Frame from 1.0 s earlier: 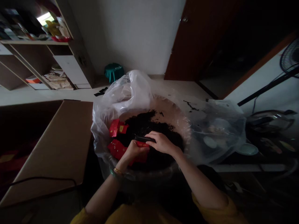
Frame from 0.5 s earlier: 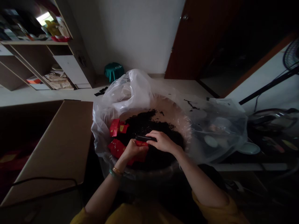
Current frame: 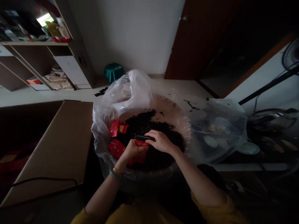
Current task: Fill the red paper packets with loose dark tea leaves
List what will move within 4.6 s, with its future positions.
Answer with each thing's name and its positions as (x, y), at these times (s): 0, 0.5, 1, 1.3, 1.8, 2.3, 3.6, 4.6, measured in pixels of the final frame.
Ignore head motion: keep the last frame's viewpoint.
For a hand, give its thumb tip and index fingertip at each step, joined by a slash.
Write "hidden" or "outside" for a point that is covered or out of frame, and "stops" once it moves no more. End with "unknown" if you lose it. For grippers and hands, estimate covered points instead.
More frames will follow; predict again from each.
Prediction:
black handheld heat sealer: (145, 138) (148, 136) (156, 131) stops
red paper tea packet: (140, 152) (140, 150) (138, 152) (144, 153) (118, 124) (121, 125) stops
red paper tea packet: hidden hidden hidden hidden (133, 153) (137, 144) (140, 143) (137, 137)
left hand: (149, 147)/(146, 146) (146, 142)/(145, 142) (141, 136)/(141, 142) (139, 135)/(141, 142) (126, 137)/(127, 130) (139, 144)/(140, 143) (141, 142)/(142, 142) (129, 139)/(125, 131)
right hand: (146, 141)/(143, 136) (148, 138)/(145, 133) (149, 136)/(148, 134) (144, 137)/(145, 139) (130, 146)/(129, 139) (142, 142)/(138, 139) (146, 139)/(143, 131) (147, 135)/(147, 136)

